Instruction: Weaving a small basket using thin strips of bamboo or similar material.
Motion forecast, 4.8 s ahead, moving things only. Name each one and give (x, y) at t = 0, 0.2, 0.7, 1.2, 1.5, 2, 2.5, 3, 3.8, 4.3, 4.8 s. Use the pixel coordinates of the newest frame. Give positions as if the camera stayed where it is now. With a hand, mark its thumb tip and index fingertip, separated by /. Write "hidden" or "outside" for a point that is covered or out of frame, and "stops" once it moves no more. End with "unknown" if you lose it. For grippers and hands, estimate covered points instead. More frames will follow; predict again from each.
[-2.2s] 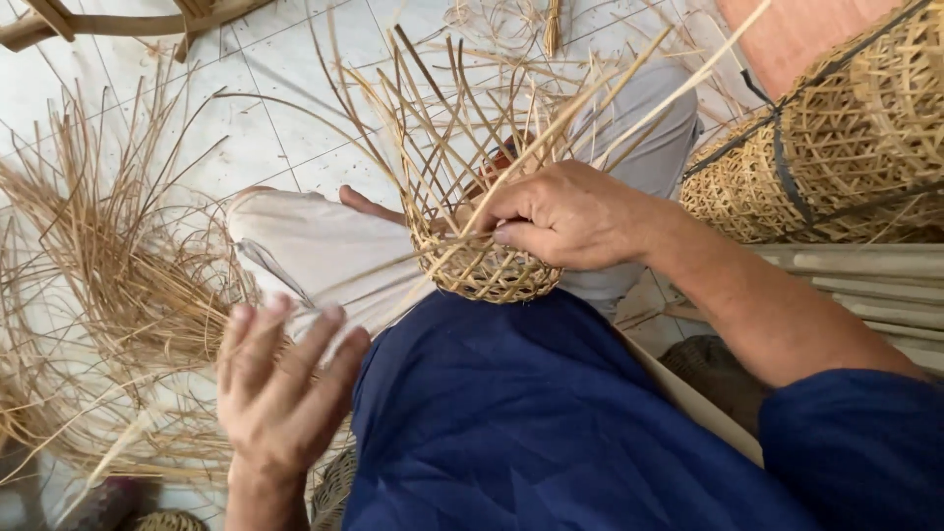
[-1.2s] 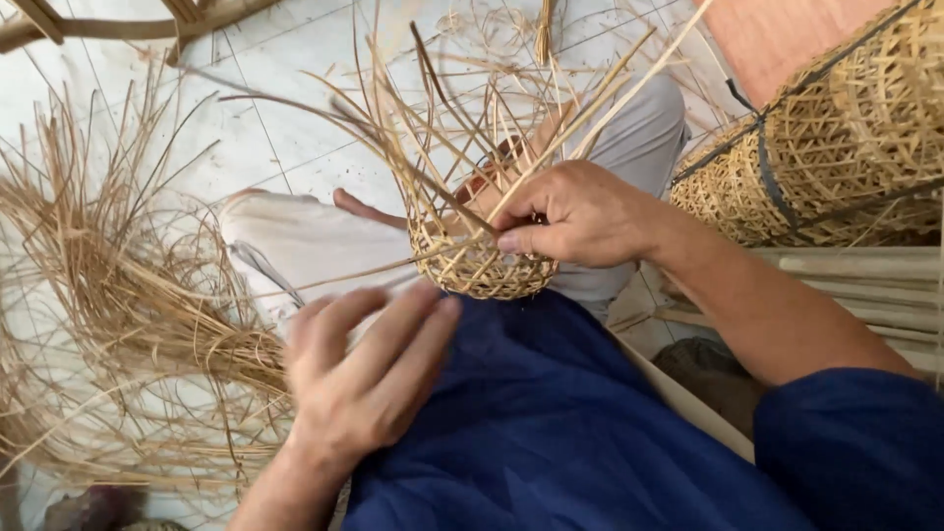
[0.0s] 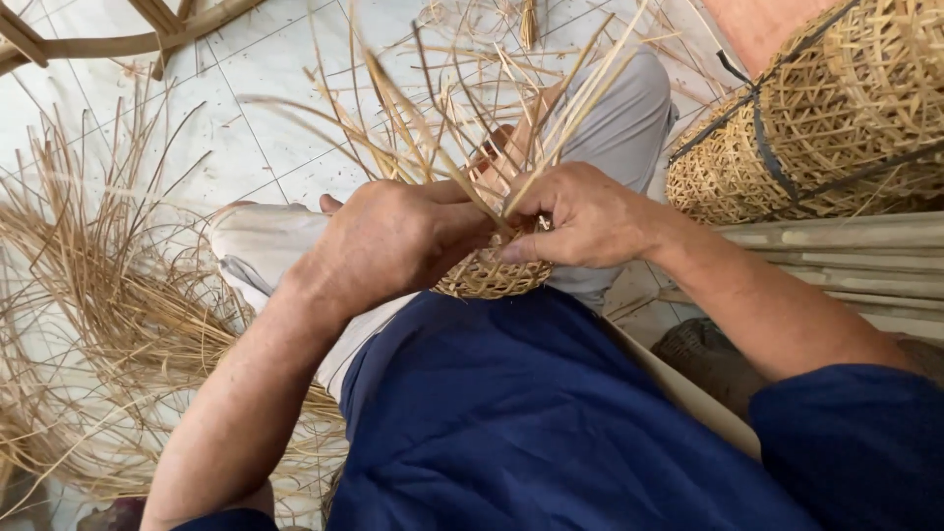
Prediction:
left hand: (492, 236)/(476, 234) (480, 237)/(495, 236) (482, 233)/(488, 218) (482, 229)/(481, 229) (473, 240)/(469, 244) (480, 241)/(488, 229) (491, 227)/(486, 229) (498, 227)/(488, 230) (490, 234)/(476, 230) (488, 234)/(485, 226) (482, 232)/(473, 221)
right hand: (498, 264)/(503, 254) (499, 265)/(510, 257) (500, 268)/(500, 259) (510, 239)/(511, 236) (509, 232)/(510, 239) (493, 240)/(498, 242) (515, 225)/(491, 214) (515, 222)/(475, 199) (484, 209)/(477, 206) (528, 198)/(520, 170) (513, 149)/(507, 74)

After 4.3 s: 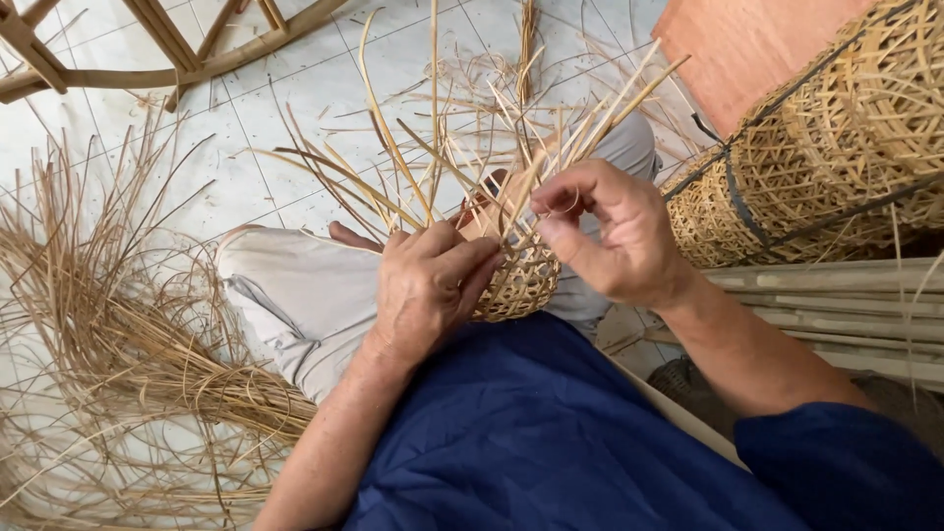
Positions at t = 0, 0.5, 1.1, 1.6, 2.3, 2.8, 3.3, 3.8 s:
left hand: (497, 258)/(494, 250) (491, 256)/(483, 246) (493, 278)/(483, 269) (496, 265)/(460, 271) (479, 274)/(469, 250) (480, 272)/(474, 257) (498, 338)/(495, 328) (528, 308)/(541, 287)
right hand: (537, 224)/(531, 199) (526, 180)/(525, 118) (504, 208)/(492, 228) (485, 238)/(492, 245) (508, 240)/(512, 260) (499, 263)/(501, 269) (520, 239)/(500, 257) (536, 241)/(542, 257)

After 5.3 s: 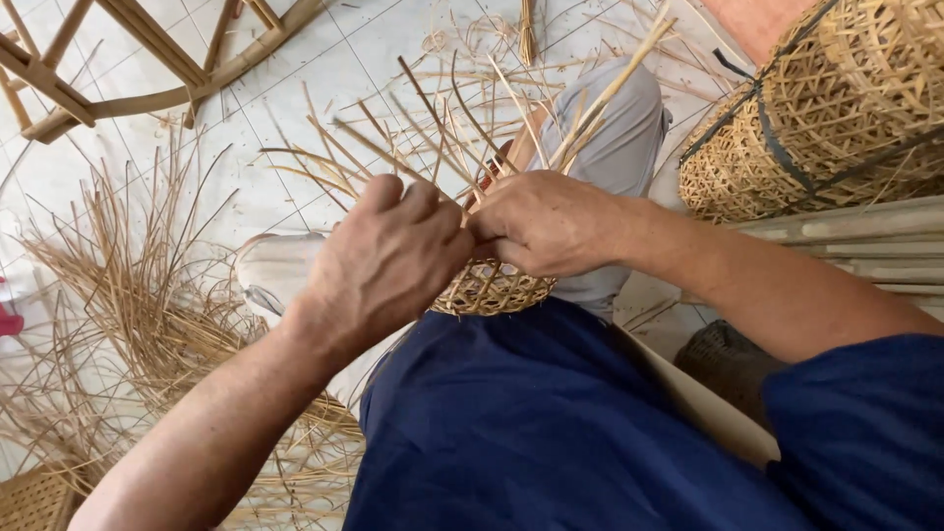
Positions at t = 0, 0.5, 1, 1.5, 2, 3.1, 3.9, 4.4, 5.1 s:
left hand: (449, 254)/(440, 251) (395, 309)/(418, 304) (427, 192)/(421, 202) (473, 270)/(498, 224) (472, 235)/(477, 250) (471, 256)/(489, 244) (484, 247)/(478, 255) stops
right hand: (482, 241)/(488, 254) (494, 229)/(495, 253) (488, 262)/(500, 266) (513, 256)/(521, 257) (512, 255)/(512, 267) (494, 256)/(508, 269) (478, 214)/(476, 215) (459, 247)/(441, 236) (469, 215)/(463, 213)

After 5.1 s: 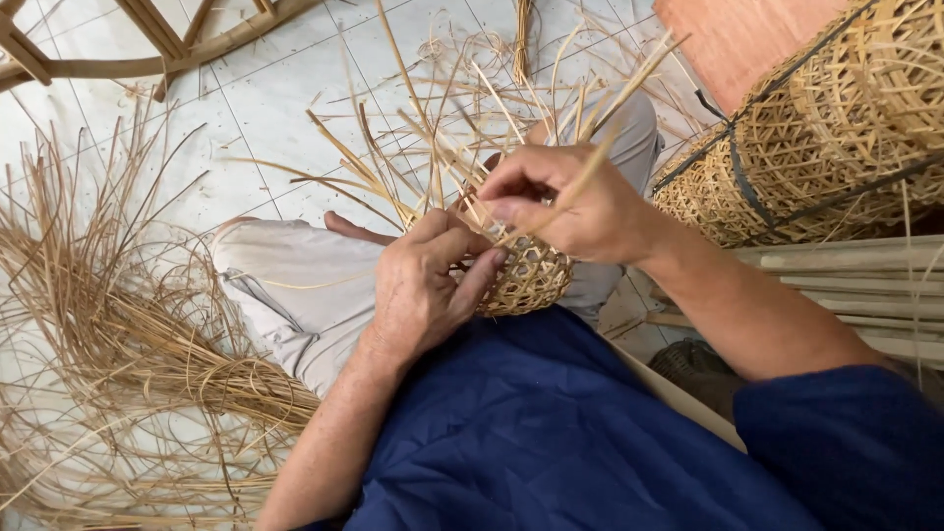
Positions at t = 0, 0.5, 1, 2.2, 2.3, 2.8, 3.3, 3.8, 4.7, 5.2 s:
small unfinished woven bamboo basket: (504, 257) (496, 254) (511, 252) (516, 248) (508, 240) (495, 204) (504, 207) (529, 252) (538, 254) (531, 250)
left hand: (499, 248)/(490, 252) (503, 260)/(486, 250) (530, 291)/(521, 190) (533, 292)/(525, 205) (519, 289)/(505, 207) (532, 303)/(543, 287) (525, 330)/(532, 313) (545, 289)/(559, 242) (543, 296)/(583, 173) (528, 271)/(540, 246)
right hand: (493, 210)/(487, 207) (518, 239)/(473, 221) (545, 265)/(550, 238) (560, 257)/(507, 234) (592, 243)/(575, 241) (599, 162)/(564, 164) (583, 202)/(569, 160) (611, 260)/(583, 245) (573, 273)/(563, 242) (547, 238)/(574, 249)

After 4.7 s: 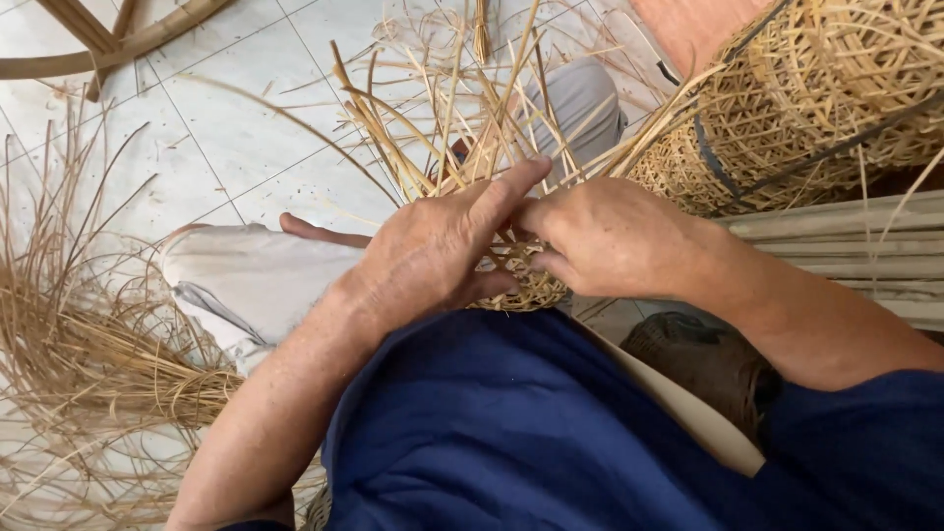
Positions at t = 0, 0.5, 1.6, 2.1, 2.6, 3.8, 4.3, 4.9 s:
small unfinished woven bamboo basket: (501, 248) (495, 244) (479, 243) (475, 245) (482, 244) (491, 251) (511, 256) (507, 253)
left hand: (510, 291)/(539, 162) (488, 270)/(499, 243) (392, 248)/(382, 257) (353, 373)/(353, 363) (356, 326)/(366, 324) (497, 305)/(468, 197) (497, 262)/(496, 255) (494, 245)/(482, 247)
right hand: (540, 264)/(528, 232) (510, 230)/(538, 239) (469, 236)/(490, 239) (481, 243)/(472, 247) (499, 222)/(499, 246) (506, 303)/(525, 248) (532, 264)/(524, 260) (517, 265)/(518, 260)

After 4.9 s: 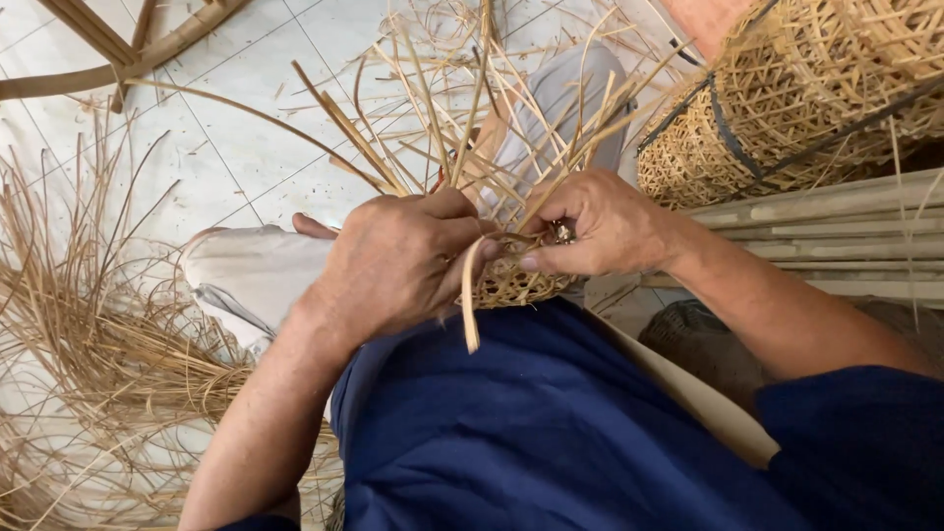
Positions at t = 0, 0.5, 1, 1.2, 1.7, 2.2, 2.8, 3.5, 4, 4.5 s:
small unfinished woven bamboo basket: (510, 251) (511, 254) (509, 252) (506, 253) (477, 246) (478, 251) (475, 252) (476, 248) (471, 247) (468, 249)
left hand: (496, 243)/(486, 245) (507, 262)/(501, 246) (501, 248)/(490, 247) (496, 242)/(494, 243) (483, 219)/(480, 220) (483, 230)/(471, 245) (486, 231)/(473, 243) (487, 242)/(476, 250) (467, 223)/(459, 235) (471, 238)/(459, 235)
right hand: (522, 262)/(523, 257) (532, 257)/(525, 247) (527, 243)/(501, 240) (526, 241)/(499, 241) (500, 253)/(494, 222) (498, 216)/(493, 224) (491, 203)/(477, 194) (468, 215)/(455, 216) (499, 221)/(460, 227) (495, 212)/(471, 217)

